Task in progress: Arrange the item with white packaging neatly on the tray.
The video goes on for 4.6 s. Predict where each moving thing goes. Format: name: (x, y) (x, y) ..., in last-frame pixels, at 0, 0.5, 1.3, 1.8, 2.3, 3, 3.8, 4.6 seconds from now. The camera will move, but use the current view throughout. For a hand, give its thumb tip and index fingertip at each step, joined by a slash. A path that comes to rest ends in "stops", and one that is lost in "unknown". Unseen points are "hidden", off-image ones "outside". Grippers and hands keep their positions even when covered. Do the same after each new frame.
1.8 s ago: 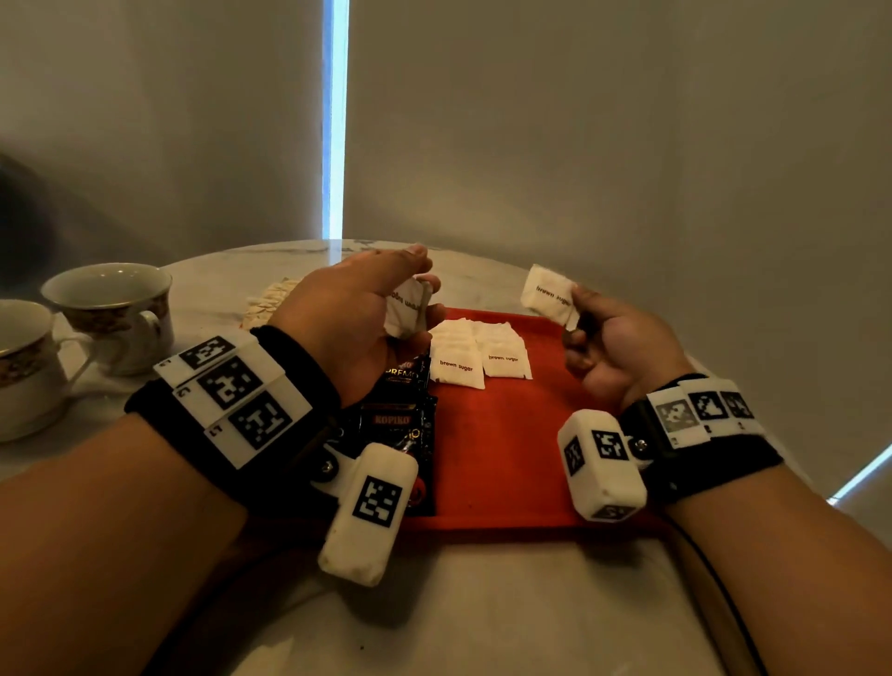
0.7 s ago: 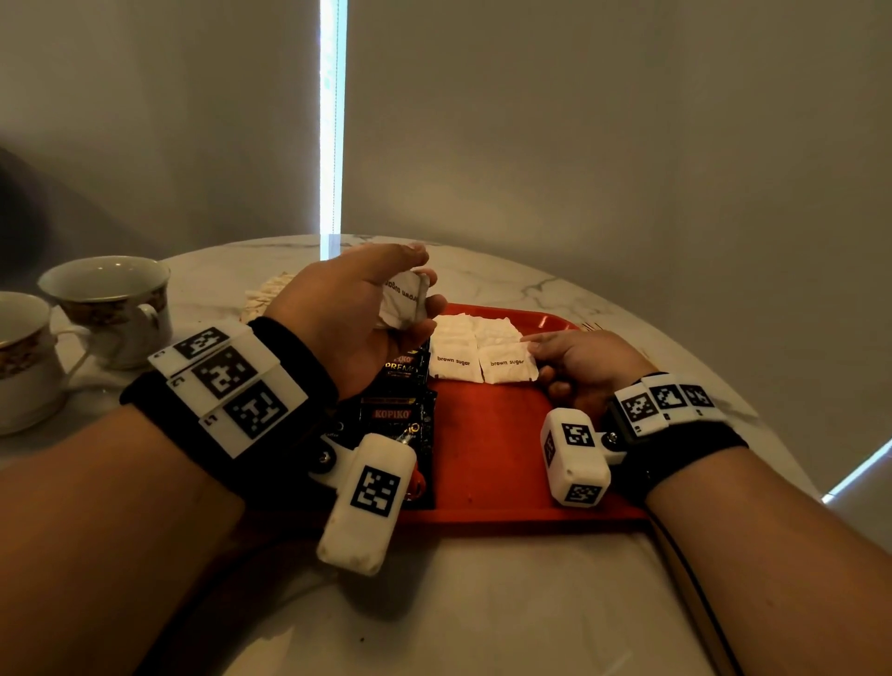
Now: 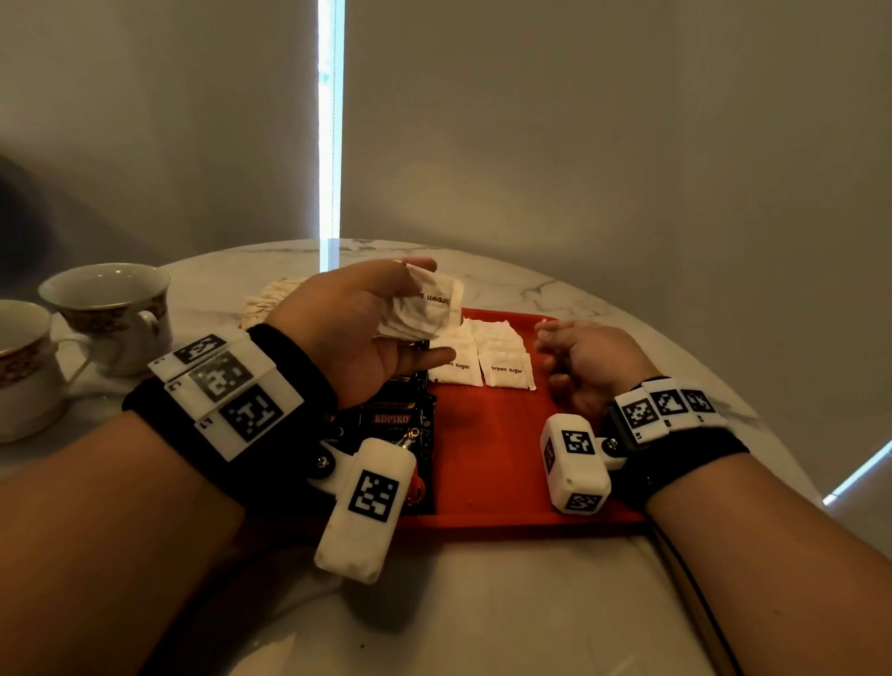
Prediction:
white brown sugar packet: (435, 297) (461, 280) (478, 283) (491, 321) (466, 293) (464, 315) (481, 324) (454, 368)
white brown sugar packets: (411, 316) (418, 309) (416, 316) (425, 339) (413, 323) (410, 328) (400, 308) (404, 307)
left hand: (420, 289)/(444, 268) (441, 277)/(438, 263) (421, 289)/(447, 272) (466, 308)/(468, 291) (442, 263)/(446, 275) (446, 276)/(440, 281) (427, 253)/(424, 261) (426, 264)/(430, 263)
right hand: (542, 337)/(534, 332) (487, 293)/(473, 293) (502, 292)/(491, 289) (495, 284)/(477, 285) (494, 292)/(483, 294) (490, 299)/(508, 297) (508, 339)/(497, 316) (495, 361)/(475, 358)

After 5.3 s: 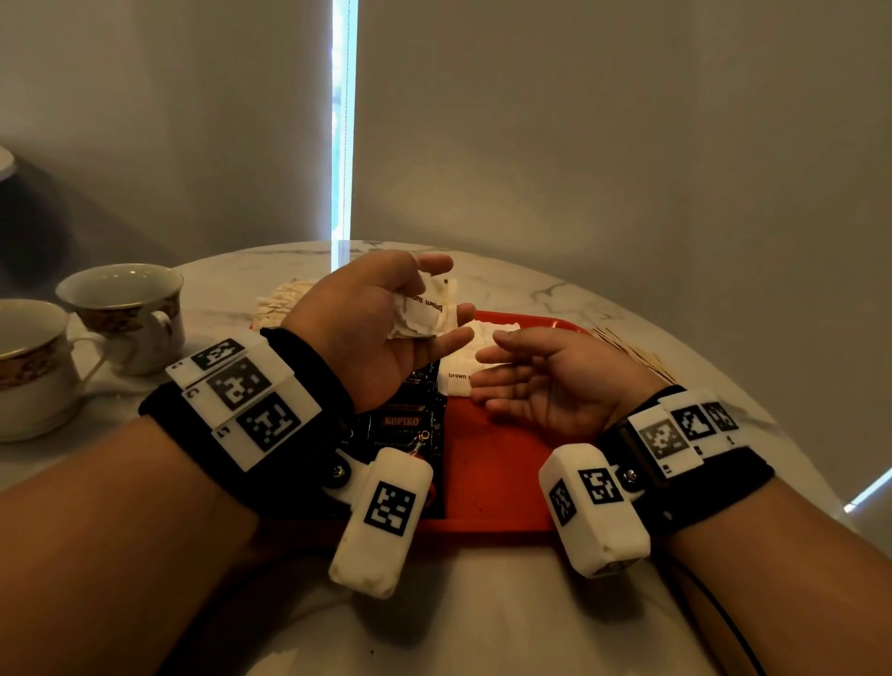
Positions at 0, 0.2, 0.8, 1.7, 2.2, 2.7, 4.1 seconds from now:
white brown sugar packet: (429, 297) (461, 295) (488, 285) (499, 327) (479, 325) (477, 324) (523, 378)
white brown sugar packets: (414, 316) (426, 320) (432, 326) (435, 345) (426, 335) (420, 333) (413, 326)
left hand: (424, 292)/(459, 267) (449, 293)/(467, 283) (463, 281)/(468, 281) (486, 311)/(487, 305) (466, 277)/(468, 293) (460, 283)/(452, 282) (444, 279)/(452, 281)
right hand: (493, 334)/(477, 361) (513, 301)/(492, 323) (505, 312)/(482, 304) (501, 301)/(489, 295) (505, 301)/(492, 304) (499, 310)/(491, 299) (539, 366)/(527, 366)

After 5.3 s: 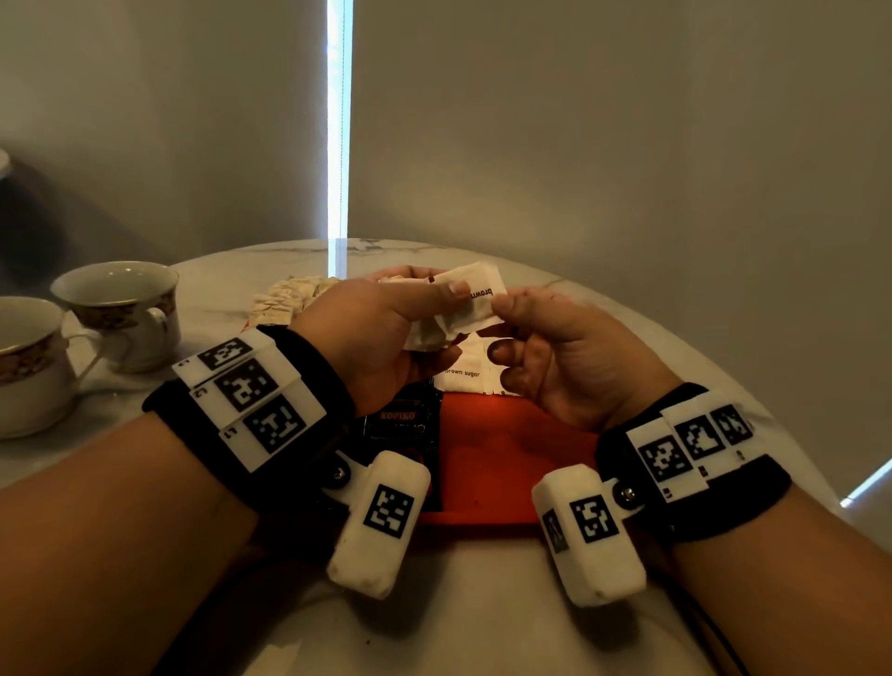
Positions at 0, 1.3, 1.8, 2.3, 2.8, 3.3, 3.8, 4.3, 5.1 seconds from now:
white brown sugar packet: (471, 294) (485, 321) (474, 313) (495, 303) (474, 367) (465, 375) stops
white brown sugar packet: hidden hidden hidden hidden hidden hidden (406, 305) (458, 295) (501, 309)
white brown sugar packets: (429, 328) (427, 336) (414, 330) (409, 315) (406, 310) (407, 311) (402, 320) (430, 320) (427, 321)
left hand: (466, 288)/(464, 285) (461, 288)/(462, 289) (451, 271)/(447, 280) (436, 263)/(443, 273) (426, 258)/(439, 272) (427, 257)/(441, 274) (407, 296)/(446, 269) (459, 291)/(453, 282) (451, 281)/(455, 288)
right hand: (487, 304)/(473, 301) (499, 293)/(481, 299) (511, 283)/(501, 297) (510, 303)/(506, 298) (499, 360)/(481, 357) (495, 367)/(479, 361) (504, 340)/(489, 344) (522, 278)/(496, 297) (513, 304)/(501, 296)

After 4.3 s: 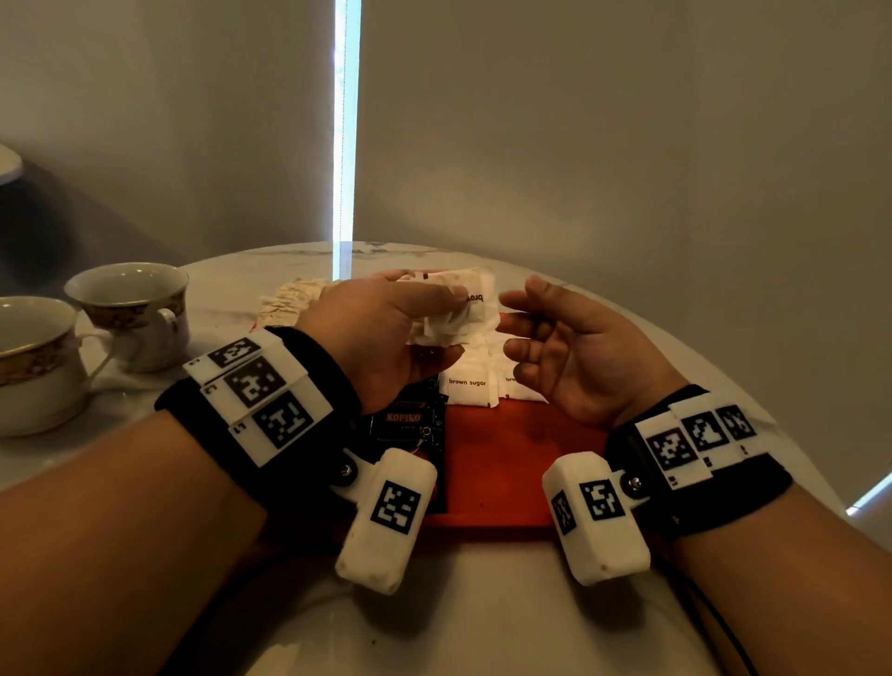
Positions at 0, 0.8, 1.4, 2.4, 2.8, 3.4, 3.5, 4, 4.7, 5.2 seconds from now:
white brown sugar packet: (466, 298) (511, 313) (498, 309) (506, 304) (540, 349) (525, 386) (525, 386) (520, 392) stops
white brown sugar packet: hidden hidden hidden hidden hidden hidden hidden (439, 320) (473, 310) (492, 303)
white brown sugar packets: (436, 323) (433, 324) (436, 333) (431, 330) (428, 326) (429, 326) (429, 326) (421, 333) (438, 332) (431, 324)
left hand: (465, 295)/(459, 286) (457, 284)/(461, 291) (464, 306)/(464, 298) (461, 282)/(463, 293) (457, 278)/(457, 289) (455, 278)/(457, 290) (452, 279)/(457, 290) (427, 321)/(471, 291) (469, 300)/(463, 290) (431, 296)/(463, 281)
right hand: (527, 282)/(501, 301) (518, 308)/(507, 300) (507, 301)/(494, 302) (535, 288)/(512, 295) (558, 338)/(544, 342) (538, 364)/(528, 369) (538, 362)/(531, 366) (560, 314)/(555, 320) (490, 333)/(485, 325) (508, 312)/(503, 312)

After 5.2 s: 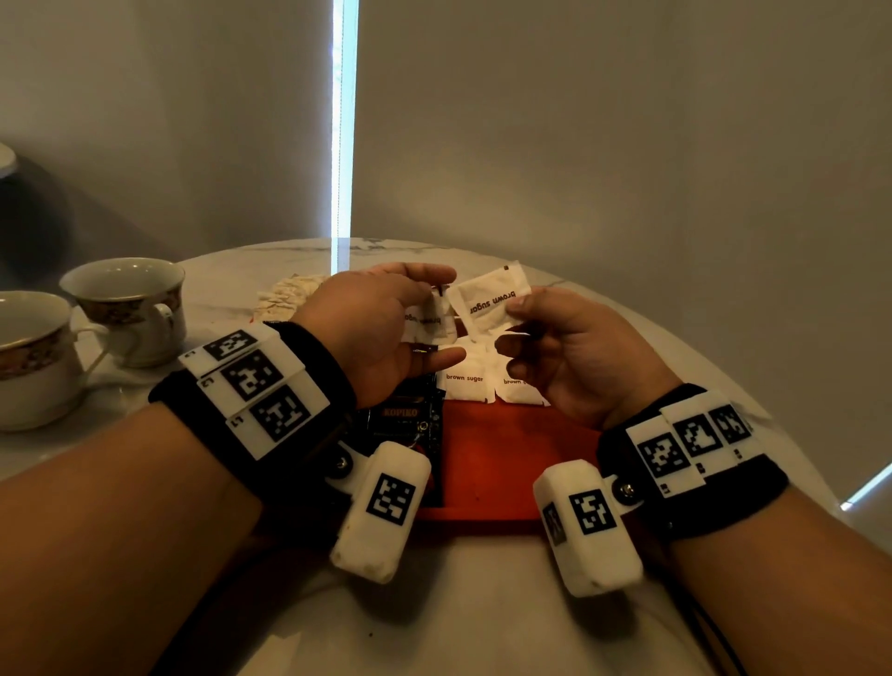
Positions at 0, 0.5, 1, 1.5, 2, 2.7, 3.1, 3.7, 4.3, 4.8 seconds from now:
white brown sugar packet: (489, 298) (500, 321) (490, 327) (476, 325) (485, 319) (473, 383) stops
white brown sugar packets: (428, 319) (429, 332) (432, 335) (419, 328) (415, 322) (412, 319) (414, 319) (415, 318) (444, 311) (486, 283)
left hand: (428, 292)/(460, 276) (474, 289)/(469, 293) (469, 306)/(467, 295) (454, 282)/(459, 292) (445, 280)/(451, 293) (438, 273)/(446, 283) (439, 275)/(448, 284) (433, 282)/(450, 282) (443, 305)/(463, 272) (463, 288)/(469, 267)
right hand: (505, 307)/(500, 307) (494, 304)/(482, 297) (493, 306)/(486, 305) (502, 299)/(487, 310) (504, 296)/(492, 305) (495, 365)/(476, 371) (489, 348)/(473, 361) (497, 333)/(485, 352) (515, 298)/(496, 315) (487, 322)/(476, 312)

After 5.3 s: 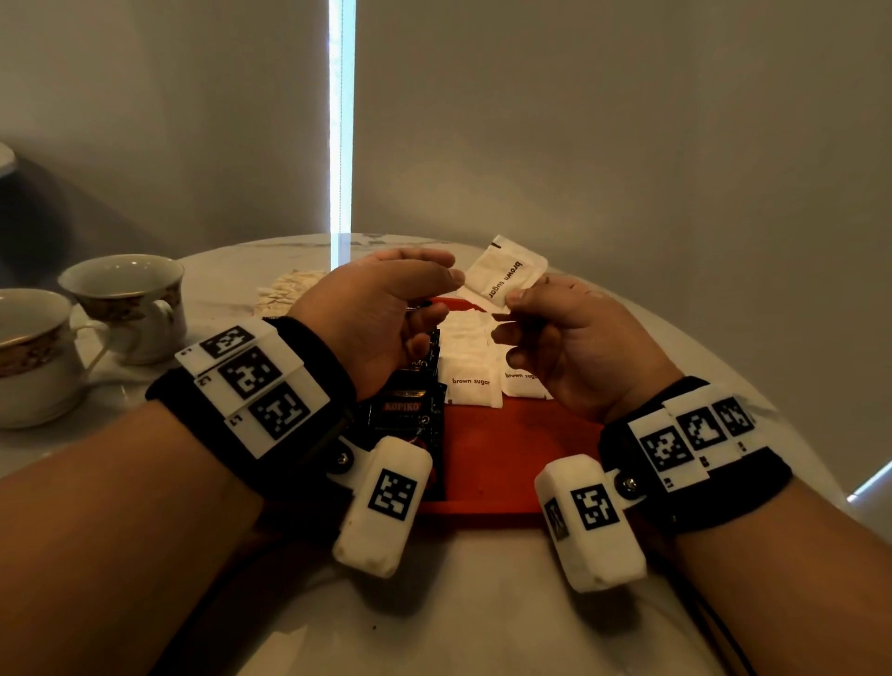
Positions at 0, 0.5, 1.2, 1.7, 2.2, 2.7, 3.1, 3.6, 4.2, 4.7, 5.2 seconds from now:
white brown sugar packets: (506, 273) (489, 311) (482, 304) (492, 313) (539, 365) (531, 380) stops
left hand: (457, 282)/(456, 262) (475, 300)/(478, 291) (461, 266)/(461, 277) (467, 275)/(463, 292) (445, 262)/(445, 274) (447, 264)/(445, 275) (445, 261)/(444, 273) (445, 261)/(443, 273) (446, 254)/(456, 273) (438, 247)/(447, 264) (415, 231)/(425, 245)
right hand: (510, 298)/(490, 293) (504, 299)/(504, 293) (507, 282)/(497, 291) (509, 287)/(500, 300) (542, 348)/(537, 359) (529, 368)/(531, 374) (533, 362)/(529, 370) (534, 369)/(527, 367) (499, 349)/(486, 381) (561, 285)/(547, 333) (520, 279)/(540, 320)

